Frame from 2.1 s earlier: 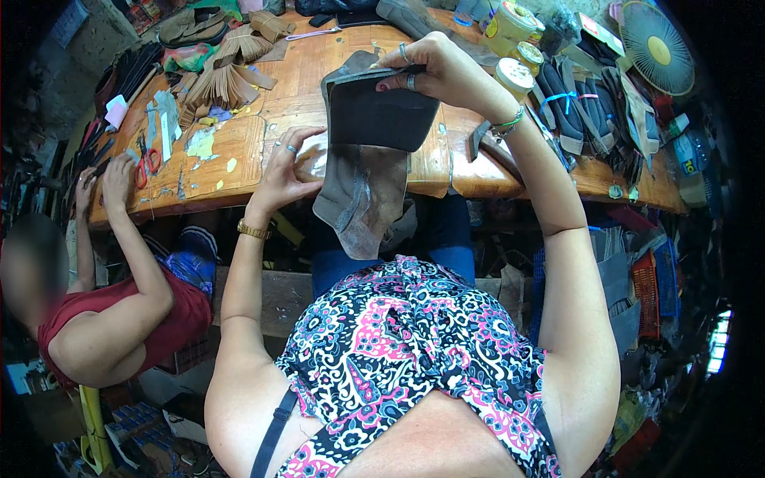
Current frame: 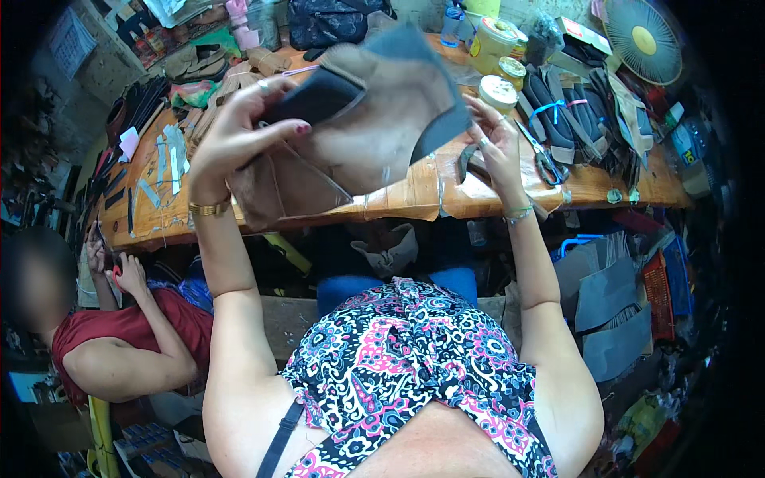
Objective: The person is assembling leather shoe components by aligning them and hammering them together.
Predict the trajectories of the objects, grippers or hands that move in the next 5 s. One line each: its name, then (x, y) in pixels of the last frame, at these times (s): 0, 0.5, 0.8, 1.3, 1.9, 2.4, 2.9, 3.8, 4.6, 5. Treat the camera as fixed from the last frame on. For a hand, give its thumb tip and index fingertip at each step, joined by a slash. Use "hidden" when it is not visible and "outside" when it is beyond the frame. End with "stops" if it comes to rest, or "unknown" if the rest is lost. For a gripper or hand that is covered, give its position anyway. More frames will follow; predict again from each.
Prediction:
brown leather shoe upper with padded collar: (341, 137) (346, 183) (352, 183) (349, 187) (349, 180) (347, 177) (346, 207) (389, 247) (355, 174) (362, 160)
dark gray lining sheet: (436, 119) (417, 159) (418, 139) (417, 139) (426, 167) (431, 179) (385, 162) (366, 163) (446, 176) (446, 176)
left hand: (292, 117)/(294, 89) (355, 164)/(349, 147) (384, 147)/(359, 137) (386, 149)/(357, 144) (376, 149)/(363, 130) (368, 132)/(357, 138) (340, 148)/(354, 148) (326, 144)/(354, 141) (271, 177)/(273, 166) (278, 160)/(280, 155)
right hand: (461, 117)/(461, 93) (441, 153)/(448, 125) (438, 162)/(441, 139) (429, 170)/(427, 149) (437, 140)/(432, 116) (404, 147)/(397, 120) (412, 246)/(408, 230) (509, 223)/(515, 207) (446, 167)/(437, 129) (446, 141)/(442, 118)

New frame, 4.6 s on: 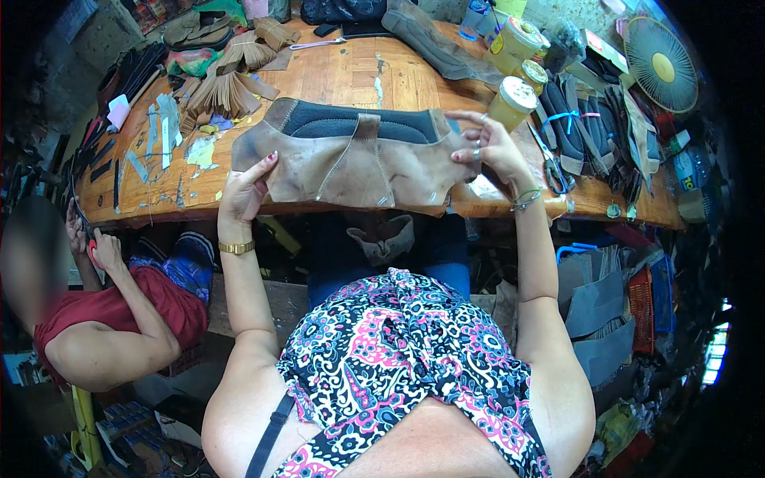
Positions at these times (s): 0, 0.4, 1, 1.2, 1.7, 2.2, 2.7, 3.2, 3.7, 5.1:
brown leather shoe upper with padded collar: (356, 158) (364, 144) (356, 147) (358, 148) (356, 152) (355, 153) (362, 153) (361, 149) (360, 148) (365, 144)
dark gray lining sheet: (442, 123) (442, 123) (442, 123) (442, 123) (442, 123) (442, 123) (442, 123) (442, 123) (442, 123) (419, 168)
left hand: (267, 155)/(269, 143) (276, 137)/(277, 131) (274, 143)/(273, 138) (273, 146)/(272, 140) (271, 151)/(269, 145) (271, 152)/(269, 146) (267, 146)/(269, 149) (268, 137)/(265, 140) (269, 139)/(267, 147) (348, 149)/(339, 113)
right hand: (453, 162)/(447, 120) (454, 134)/(453, 109) (442, 138)/(445, 123) (441, 137)/(448, 124) (441, 138)/(448, 129) (440, 138)/(447, 128) (446, 139)/(455, 129) (448, 137)/(456, 126) (446, 136)/(455, 126) (478, 144)/(505, 125)

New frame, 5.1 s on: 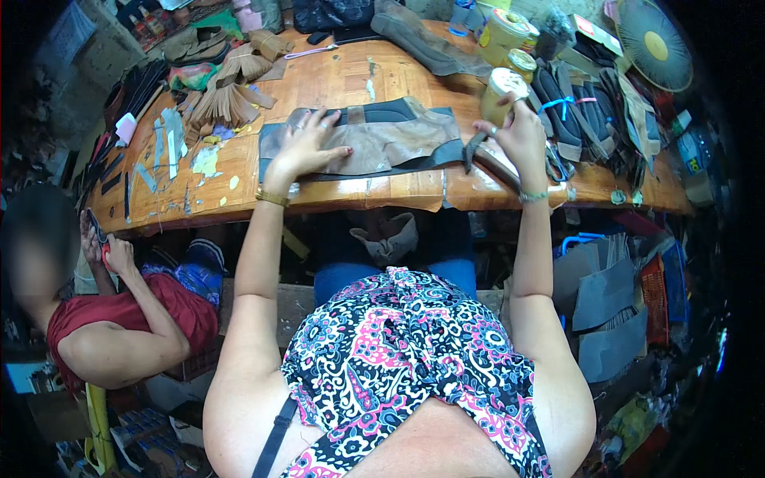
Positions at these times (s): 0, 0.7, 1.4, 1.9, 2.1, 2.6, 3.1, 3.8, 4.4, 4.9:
brown leather shoe upper with padded collar: (365, 141) (335, 183) (340, 214) (344, 215) (345, 213) (346, 205) (359, 187) (356, 173) (361, 160) (361, 154)
dark gray lining sheet: (418, 161) (403, 162) (397, 161) (396, 175) (398, 169) (400, 175) (353, 263) (349, 249) (363, 230) (372, 214)
hammer with wooden handle: (493, 163) (497, 168) (403, 121) (385, 146) (383, 129) (390, 143) (404, 125) (385, 148) (396, 135) (379, 148)
left hand: (348, 146)/(337, 112) (338, 147)/(325, 152) (329, 194)/(328, 196) (329, 191)/(327, 196) (329, 192)/(326, 199) (337, 172)/(319, 180) (350, 149)/(330, 144) (338, 145)/(335, 131) (342, 127)/(339, 112) (342, 114)/(336, 102)
right hand: (475, 134)/(501, 113) (508, 182)/(515, 162) (421, 145)/(422, 114) (409, 159)/(405, 128) (397, 158)/(396, 124) (411, 160)/(410, 126) (409, 159)/(412, 125) (403, 168)/(398, 136) stops

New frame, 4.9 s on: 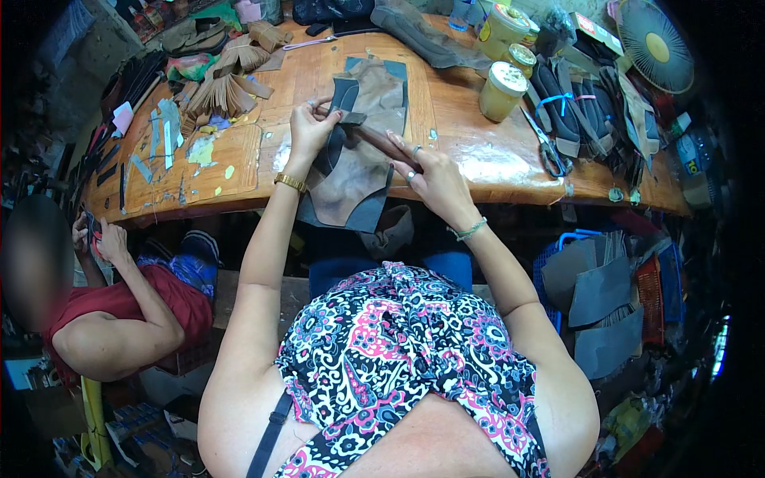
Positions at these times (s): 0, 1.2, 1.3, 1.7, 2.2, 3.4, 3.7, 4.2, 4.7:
brown leather shoe upper with padded collar: (359, 149) (354, 134) (356, 119) (362, 99) (358, 104) (343, 185) (345, 186) (346, 186) (354, 178)
dark gray lining sheet: (368, 212) (379, 169) (379, 162) (381, 163) (381, 150) (405, 181) (400, 187) (401, 189) (423, 167)
hammer with wooden handle: (380, 140) (388, 130) (441, 109) (409, 150) (397, 183) (493, 156) stops
left hand: (341, 108)/(335, 96) (334, 84)/(321, 71) (331, 81)/(317, 68) (337, 80)/(321, 68) (334, 81)/(317, 70) (352, 156)/(328, 143) stops
right hand: (397, 164)/(394, 130) (399, 176)/(407, 134) (414, 175)/(429, 132) (410, 193)/(418, 160) (415, 205)/(416, 183) (406, 132)/(408, 111) (401, 156)/(406, 135) (394, 152)/(406, 136) (417, 148)/(429, 127)

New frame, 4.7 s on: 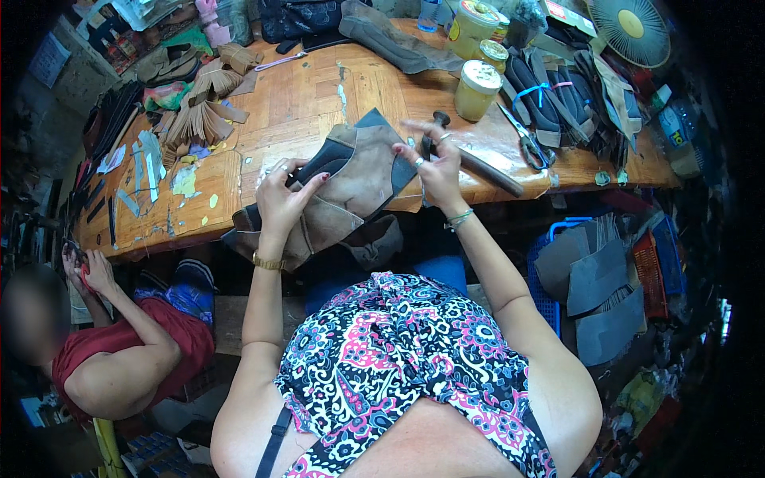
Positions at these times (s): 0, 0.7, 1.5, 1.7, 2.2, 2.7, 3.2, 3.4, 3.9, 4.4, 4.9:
brown leather shoe upper with padded collar: (332, 194) (368, 170) (387, 163) (410, 178) (446, 274) (473, 246) (616, 69) (626, 68) (614, 90) (617, 96) (609, 104)
dark gray lining sheet: (399, 174) (436, 121) (449, 76) (452, 79) (409, 124) (360, 180) hidden hidden hidden hidden hidden
left hand: (326, 176)/(305, 165) (343, 178)/(335, 170) (373, 185)/(360, 152) (387, 204)/(371, 179) (444, 256)/(441, 191) (473, 193)/(451, 176) (380, 146)/(371, 113) (360, 152)/(351, 129) (365, 159)/(356, 139) (393, 124)/(376, 86) (390, 66)/(403, 43)
right hand: (391, 157)/(401, 134) (447, 120)/(430, 90) (420, 138)/(427, 124) (428, 164)/(464, 118) (458, 174)/(428, 200) (476, 201)/(461, 176) (648, 84)/(647, 72) (652, 70)/(656, 68) (629, 98)/(638, 97) (629, 87)/(644, 88) (594, 136)/(596, 125)

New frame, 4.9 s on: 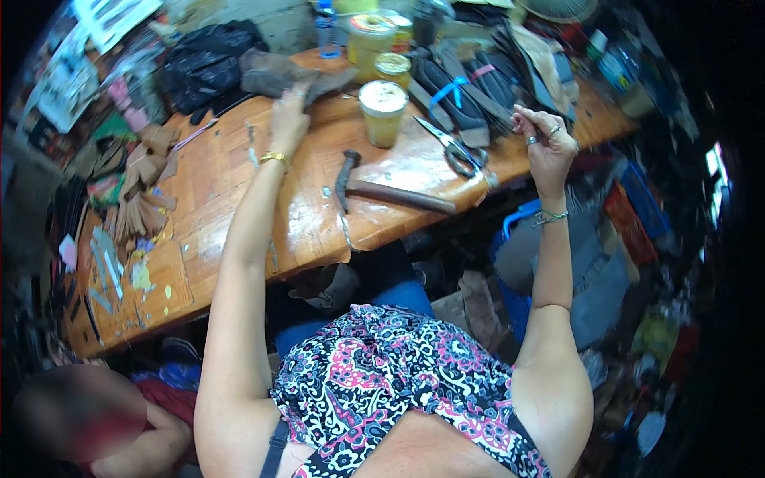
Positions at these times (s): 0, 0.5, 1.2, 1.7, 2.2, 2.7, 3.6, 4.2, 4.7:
brown leather shoe upper with padded collar: (293, 79) (294, 117) (347, 160) (316, 167) (316, 167) (316, 167) (316, 167) (316, 167) (305, 202)
dark gray lining sheet: hidden (562, 261) (550, 240) (432, 240) (378, 263) (360, 234) (361, 238) (426, 188) (424, 138)
left hand: (304, 106)/(312, 79) (302, 158)/(312, 134) (382, 234)/(377, 166) (412, 263)/(413, 199) (354, 276)/(355, 236) (312, 249)/(310, 236) (305, 234)/(300, 219) (319, 191)/(315, 162) (302, 241)/(314, 209)
right hand: (524, 122)/(524, 110) (582, 262)/(604, 259) (554, 225)/(592, 193) (451, 248)/(434, 169) (401, 245)/(389, 157) (423, 211)/(434, 155) (415, 214)/(422, 172) (488, 175)/(507, 155) (496, 102)/(505, 73)

